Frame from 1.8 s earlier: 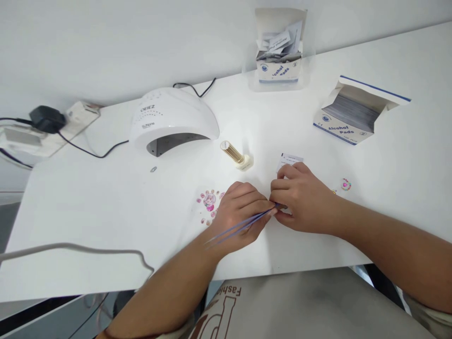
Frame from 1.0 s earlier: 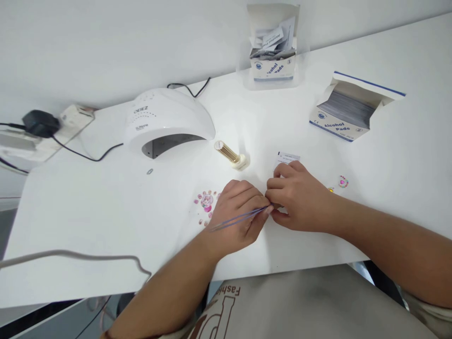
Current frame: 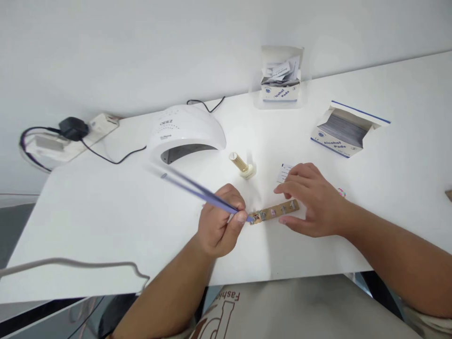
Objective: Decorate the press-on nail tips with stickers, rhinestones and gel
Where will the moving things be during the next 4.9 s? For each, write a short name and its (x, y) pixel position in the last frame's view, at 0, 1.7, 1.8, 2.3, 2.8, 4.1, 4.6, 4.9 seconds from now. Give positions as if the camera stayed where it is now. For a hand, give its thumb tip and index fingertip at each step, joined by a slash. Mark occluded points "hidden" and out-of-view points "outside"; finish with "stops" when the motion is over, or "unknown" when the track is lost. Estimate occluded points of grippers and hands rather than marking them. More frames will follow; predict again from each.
purple tweezers: (201, 193) (329, 210) (335, 245) outside (356, 336) hidden (333, 246) (331, 241)
clear sheet of pink nail stickers: hidden (205, 205) (192, 210) (247, 242) (256, 256) (261, 232) stops
left hand: (242, 210)/(243, 222) (190, 216)/(193, 209) (176, 221)/(180, 227) (252, 273)/(257, 263) (231, 264)/(242, 243) (249, 228)/(269, 226) (250, 228)/(269, 226) (248, 228)/(270, 222)
right hand: (277, 220)/(276, 201) (341, 232)/(320, 215) (360, 259)/(327, 254) outside (342, 337)/(297, 332) unknown

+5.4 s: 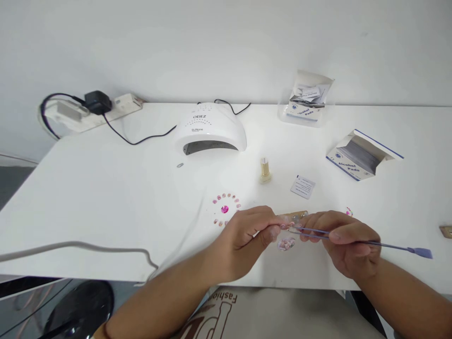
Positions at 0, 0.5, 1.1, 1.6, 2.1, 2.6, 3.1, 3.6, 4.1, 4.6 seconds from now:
purple tweezers: (362, 241) (357, 233) (350, 231) (349, 231) (349, 231) (343, 228) (315, 224) (311, 220) stops
clear sheet of pink nail stickers: (287, 235) (287, 236) (284, 237) (287, 234) (286, 235) (228, 198) stops
left hand: (277, 228)/(294, 229) (277, 227)/(292, 232) (277, 222)/(287, 235) (283, 236)/(289, 233) (281, 232)/(286, 237) (224, 195)/(214, 182) (254, 234)/(259, 223) (262, 227)/(265, 224) stops
right hand: (367, 255)/(339, 245) (360, 240)/(339, 229) (351, 235)/(334, 230) (351, 236)/(334, 232) (351, 237)/(334, 235) (332, 229)/(324, 228) (304, 225)/(296, 223) (302, 222)/(292, 219) stops

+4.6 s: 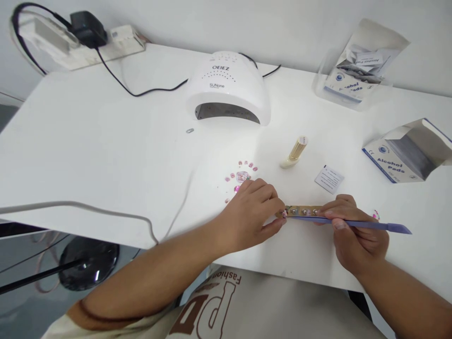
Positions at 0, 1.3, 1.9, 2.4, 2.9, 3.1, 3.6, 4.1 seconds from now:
purple tweezers: (348, 223) (343, 224) (345, 226) (347, 226) (370, 246) (330, 244) (249, 218) (238, 225)
left hand: (282, 215)/(281, 215) (282, 217)/(282, 213) (282, 216)/(281, 215) (282, 215)/(281, 216) (268, 222)/(278, 218) (294, 263)/(297, 260) (281, 269)/(278, 265) (279, 225)/(281, 230)
right hand: (331, 221)/(325, 217) (325, 221)/(319, 219) (325, 222)/(319, 221) (328, 223)/(322, 220) (337, 231)/(334, 234) (321, 224)/(315, 237) (303, 238)/(296, 243) (285, 218)/(286, 211)

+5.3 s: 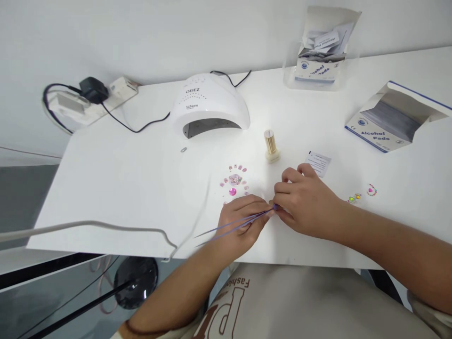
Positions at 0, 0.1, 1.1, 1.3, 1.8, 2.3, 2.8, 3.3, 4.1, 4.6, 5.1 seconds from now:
purple tweezers: (237, 226) (238, 228) (256, 232) (286, 241) (343, 202) (321, 189) (318, 186) (318, 185) (318, 185) (324, 198) (326, 201)
left hand: (270, 211)/(275, 213) (272, 213)/(276, 215) (260, 231)/(246, 254) (287, 255)/(263, 277) (274, 218)/(275, 203) (272, 210)/(276, 207) stops
right hand: (276, 205)/(283, 208) (277, 204)/(284, 209) (291, 205)/(283, 214) (291, 212)/(282, 223) (317, 205)/(298, 199) (301, 196)/(294, 197) (300, 192)/(294, 198) (299, 190)/(294, 197) (300, 191)/(293, 195) (300, 201)/(291, 202) (300, 203)/(291, 204)

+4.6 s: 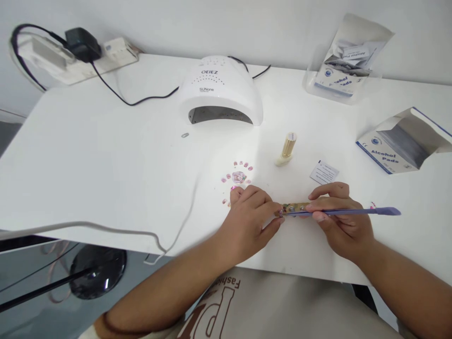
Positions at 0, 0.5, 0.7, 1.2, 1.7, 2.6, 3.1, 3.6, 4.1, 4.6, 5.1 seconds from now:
purple tweezers: (339, 213) (340, 216) (341, 217) (343, 223) (343, 224) (388, 214) (418, 207) (392, 202) (382, 198) stops
wooden strip with press-on nail tips: (297, 208) (297, 208) (297, 208) (297, 208) (297, 208) (301, 210) (305, 210) (312, 208) stops
left hand: (278, 215)/(281, 214) (278, 215)/(281, 216) (278, 215)/(281, 217) (278, 215)/(282, 217) (278, 215)/(281, 217) (280, 220)/(281, 216) (295, 224)/(293, 212) (316, 214)/(312, 207) (315, 208)/(312, 211) stops
right hand: (310, 211)/(303, 212) (311, 214)/(303, 214) (311, 215)/(303, 217) (310, 219)/(304, 221) (309, 220)/(303, 222) (348, 211)/(342, 208) (387, 205)/(380, 206) (371, 200)/(364, 201) (361, 196)/(350, 200) stops

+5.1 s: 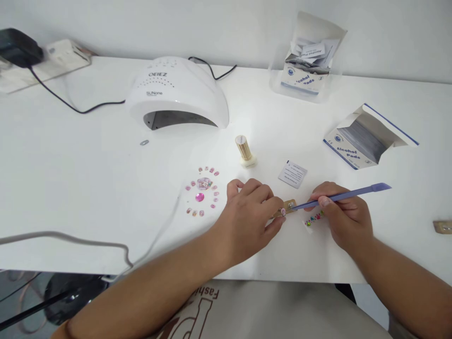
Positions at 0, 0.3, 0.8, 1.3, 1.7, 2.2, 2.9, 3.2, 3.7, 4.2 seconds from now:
purple tweezers: (337, 198) (339, 201) (334, 200) (332, 203) (337, 205) (343, 208) (313, 233) (279, 191) (272, 196) (285, 199)
wooden strip with press-on nail tips: (279, 212) (279, 212) (280, 211) (281, 211) (281, 211) (281, 211) (290, 223) (298, 232) (292, 210) (296, 214)
left hand: (279, 212)/(278, 214) (280, 212)/(278, 215) (279, 213)/(278, 214) (279, 212)/(279, 215) (279, 213)/(279, 215) (279, 212)/(277, 216) (321, 264)/(306, 262) (308, 239)/(290, 241) (291, 210)/(289, 216) (295, 212)/(291, 218)
right hand: (319, 197)/(311, 200) (320, 201)/(311, 201) (315, 202)/(306, 202) (313, 204)/(305, 207) (312, 206)/(304, 207) (319, 208)/(310, 206) (307, 207)/(299, 209) (298, 205)/(296, 185) (284, 220)/(282, 207) (284, 213)/(290, 216)

